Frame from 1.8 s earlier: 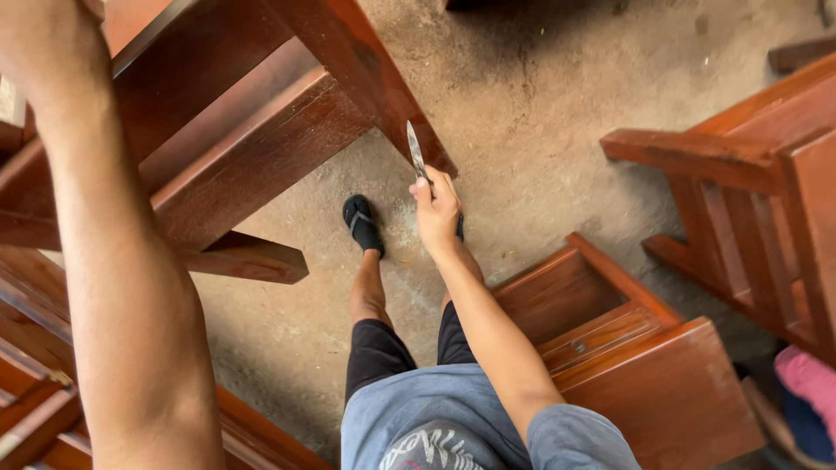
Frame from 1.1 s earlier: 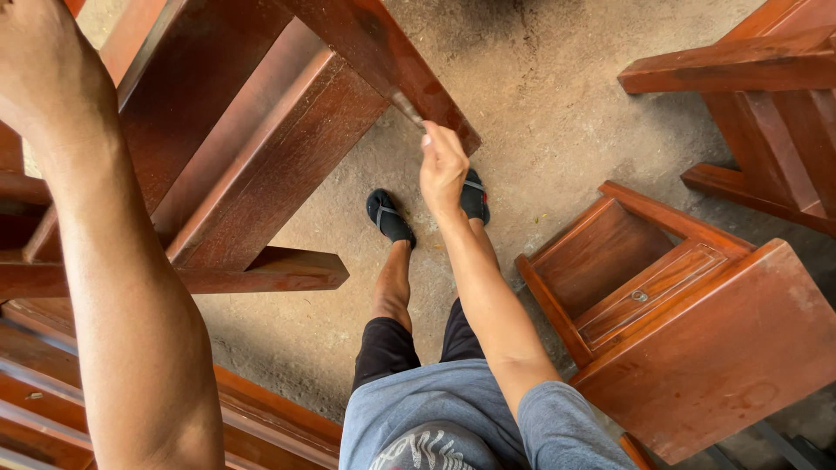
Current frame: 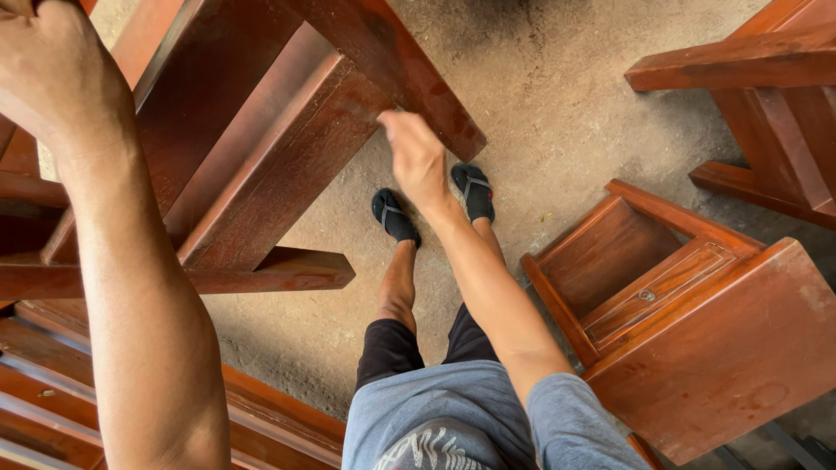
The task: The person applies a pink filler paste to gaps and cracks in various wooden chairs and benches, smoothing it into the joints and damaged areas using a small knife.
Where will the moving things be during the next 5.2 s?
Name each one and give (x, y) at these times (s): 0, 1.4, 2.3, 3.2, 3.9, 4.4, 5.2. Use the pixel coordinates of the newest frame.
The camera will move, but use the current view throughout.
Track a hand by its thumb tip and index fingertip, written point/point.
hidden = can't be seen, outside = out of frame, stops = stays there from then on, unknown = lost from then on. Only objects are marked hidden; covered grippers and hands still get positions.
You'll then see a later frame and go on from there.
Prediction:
small knife: (389, 112) (440, 146) (408, 104) (439, 3) outside outside (435, 16)
red-brown slatted wooden armchair: (248, 111) (245, 112) (100, 165) (78, 159) (52, 140) (65, 111) (37, 273)
left hand: (35, 23)/(64, 37) (34, 21)/(61, 39) (109, 24)/(93, 28) outside (124, 1)/(111, 2) (192, 75)/(180, 76) outside
right hand: (409, 115)/(395, 113) (459, 168)/(451, 151) (410, 133)/(406, 110) (436, 41)/(430, 9) outside outside (410, 62)/(412, 12)

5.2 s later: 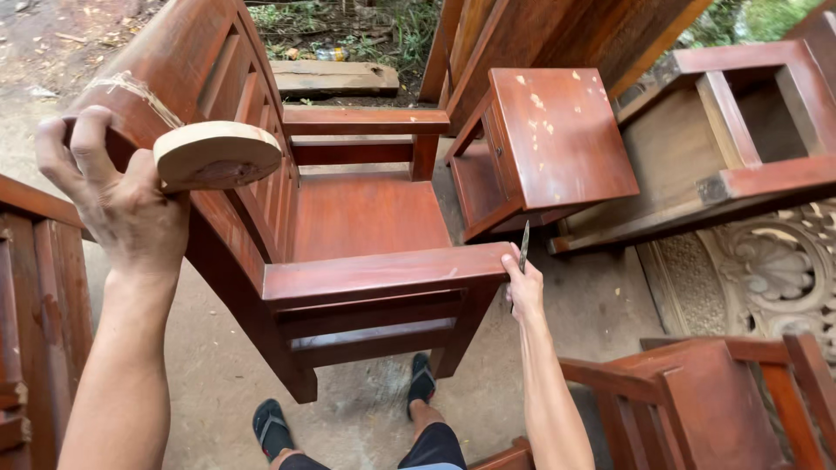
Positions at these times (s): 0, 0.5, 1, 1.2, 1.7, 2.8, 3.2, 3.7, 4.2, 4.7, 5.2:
small knife: (522, 255) (442, 354) (433, 414) (430, 441) outside (409, 399) (438, 391) (452, 390) (458, 386) (292, 369) (270, 382)
round wooden palette with pink filler: (217, 155) (75, 94) (177, 116) (203, 124) (199, 85) (320, 38) (266, 203) (235, 262) (218, 279) (213, 272) (215, 281)
red-brown slatted wooden armchair: (346, 228) (289, 258) (308, 277) (315, 278) (332, 282) (367, 229) (386, 220) (372, 230) (372, 231) (360, 235) (360, 235)
left hand: (170, 174)/(162, 181) (36, 118)/(38, 97) (146, 122)/(143, 110) (180, 114)/(183, 114) (188, 101)/(202, 106) (315, 93)/(325, 79) (252, 244)/(240, 251) (212, 298)/(194, 305) (193, 312)/(176, 319) (191, 306)/(177, 312) (187, 314)/(172, 318)
right hand: (508, 261)/(511, 249) (416, 350)/(438, 335) (409, 409)/(434, 396) (414, 425)/(436, 413) (387, 448)/(409, 436) (404, 377)/(425, 376) (425, 370)/(446, 371) (440, 370)/(456, 369) (450, 367)/(464, 365) (305, 378)/(328, 355) (276, 399)/(304, 371)

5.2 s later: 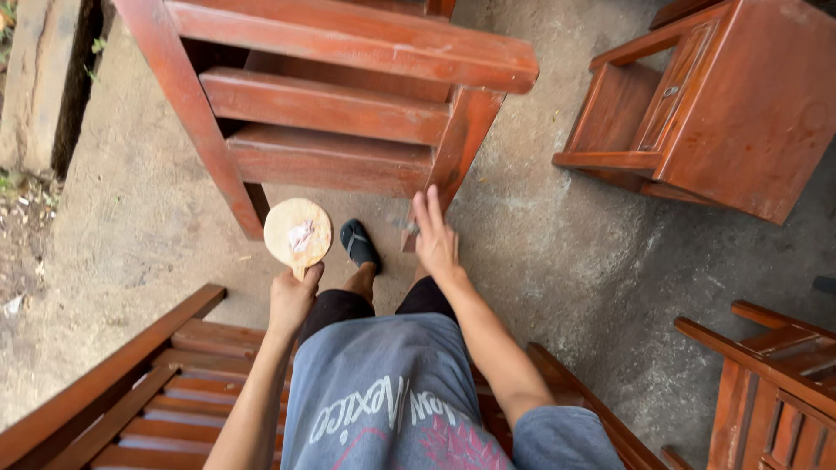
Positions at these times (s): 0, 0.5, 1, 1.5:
small knife: (413, 231) (446, 234) (489, 247) (538, 242)
round wooden palette with pink filler: (298, 232) (335, 218) (405, 234) (447, 250)
left hand: (319, 266)/(315, 278) (351, 252)/(350, 252) (396, 265)/(415, 280) (435, 281)/(453, 300)
right hand: (428, 233)/(422, 200) (448, 255)/(447, 240) (501, 263)/(499, 243) (551, 249)/(548, 237)

